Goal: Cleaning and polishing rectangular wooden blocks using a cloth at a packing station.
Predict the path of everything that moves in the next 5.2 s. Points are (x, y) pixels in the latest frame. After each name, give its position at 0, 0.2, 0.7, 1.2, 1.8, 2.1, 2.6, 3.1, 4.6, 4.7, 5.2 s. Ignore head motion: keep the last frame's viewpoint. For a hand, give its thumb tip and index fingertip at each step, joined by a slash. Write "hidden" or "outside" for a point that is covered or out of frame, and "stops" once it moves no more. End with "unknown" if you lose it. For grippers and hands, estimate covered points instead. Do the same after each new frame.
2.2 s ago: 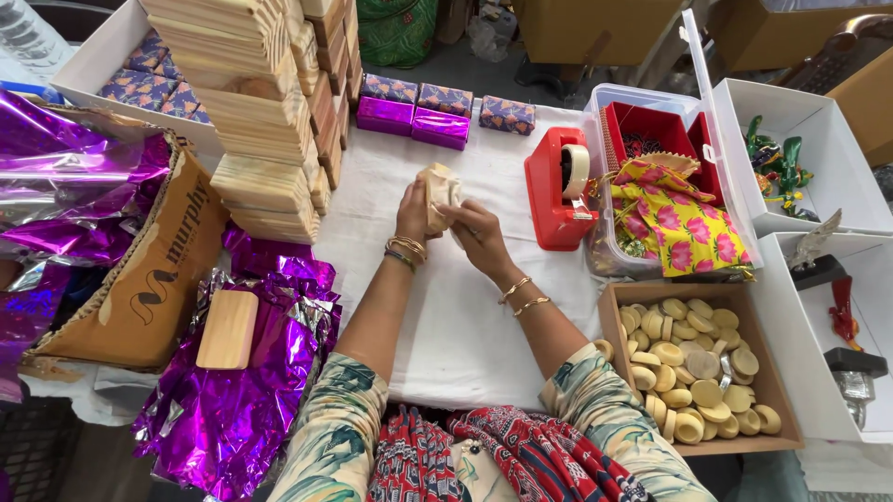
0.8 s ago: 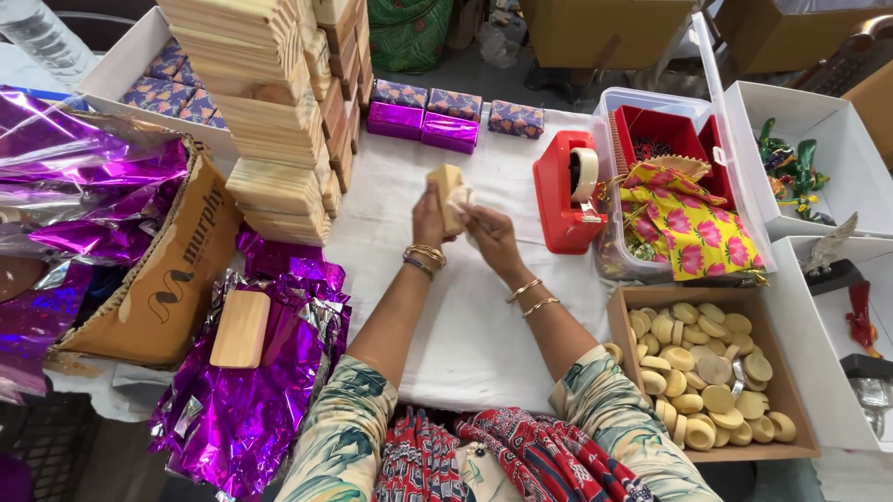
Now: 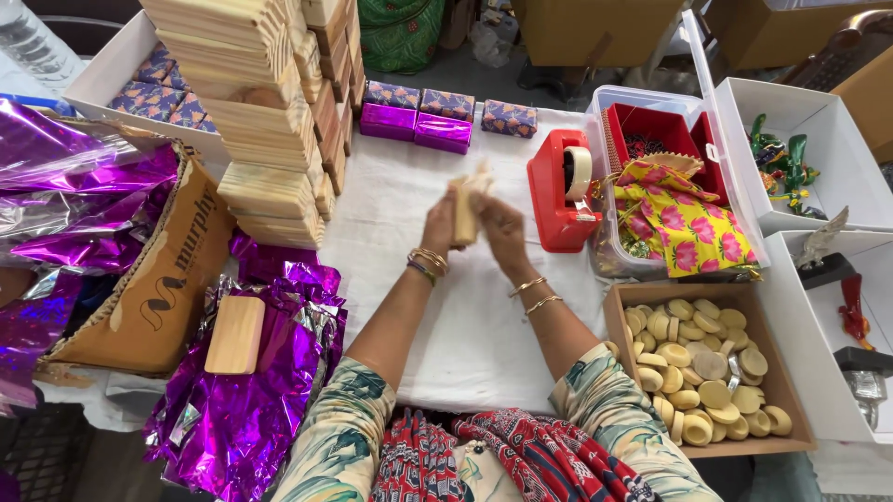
rectangular wooden block: (465, 213) (462, 213) (478, 219) (483, 221) (453, 208) (466, 220) (449, 206) (447, 203) (462, 222) (482, 228) (480, 224)
small off-white cloth: (477, 185) (473, 188) (498, 180) (501, 178) (463, 204) (487, 180) (452, 196) (452, 200) (469, 196) (499, 181) (497, 179)
left hand: (456, 189)/(470, 197) (443, 183)/(465, 195) (462, 190)/(481, 207) (467, 192)/(481, 204) (441, 184)/(463, 198) (458, 193)/(472, 208) (437, 185)/(455, 197) (431, 181)/(459, 193) (443, 190)/(467, 201) (466, 200)/(479, 213) (472, 199)/(486, 214)
right hand: (489, 207)/(485, 190) (472, 215)/(464, 199) (491, 205)/(488, 186) (496, 197)/(489, 180) (472, 217)/(463, 204) (482, 204)/(476, 186) (465, 223)/(458, 201) (459, 225)/(450, 208) (479, 216)/(470, 202) (496, 199)/(489, 186) (497, 200)/(490, 187)

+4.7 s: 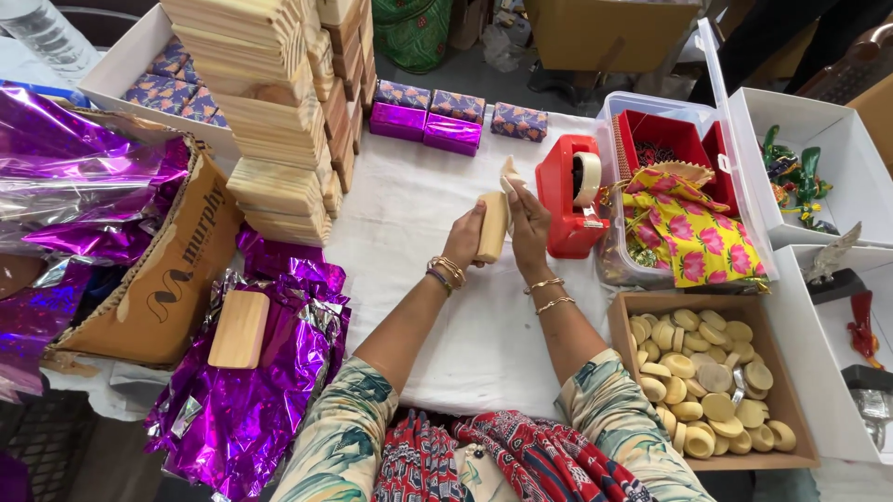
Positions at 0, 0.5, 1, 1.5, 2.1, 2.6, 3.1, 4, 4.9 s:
rectangular wooden block: (491, 227) (489, 224) (492, 225) (482, 226) (459, 206) (476, 192) (493, 209) (514, 234) (514, 234)
small off-white cloth: (509, 180) (508, 178) (509, 178) (499, 183) (468, 190) (498, 186) (472, 199) (500, 193) (489, 194)
left hand: (476, 199)/(488, 212) (481, 198)/(496, 213) (484, 201)/(496, 211) (476, 201)/(488, 207) (448, 186)/(462, 189) (483, 206)/(456, 174) (470, 225)/(465, 215) (526, 453)/(574, 425) outside
right hand: (506, 198)/(499, 185) (507, 199)/(501, 187) (511, 198)/(505, 185) (501, 201)/(495, 186) (471, 215)/(470, 193) (482, 209)/(494, 178) (477, 223)/(473, 195) (503, 209)/(506, 195) (493, 209)/(496, 197)

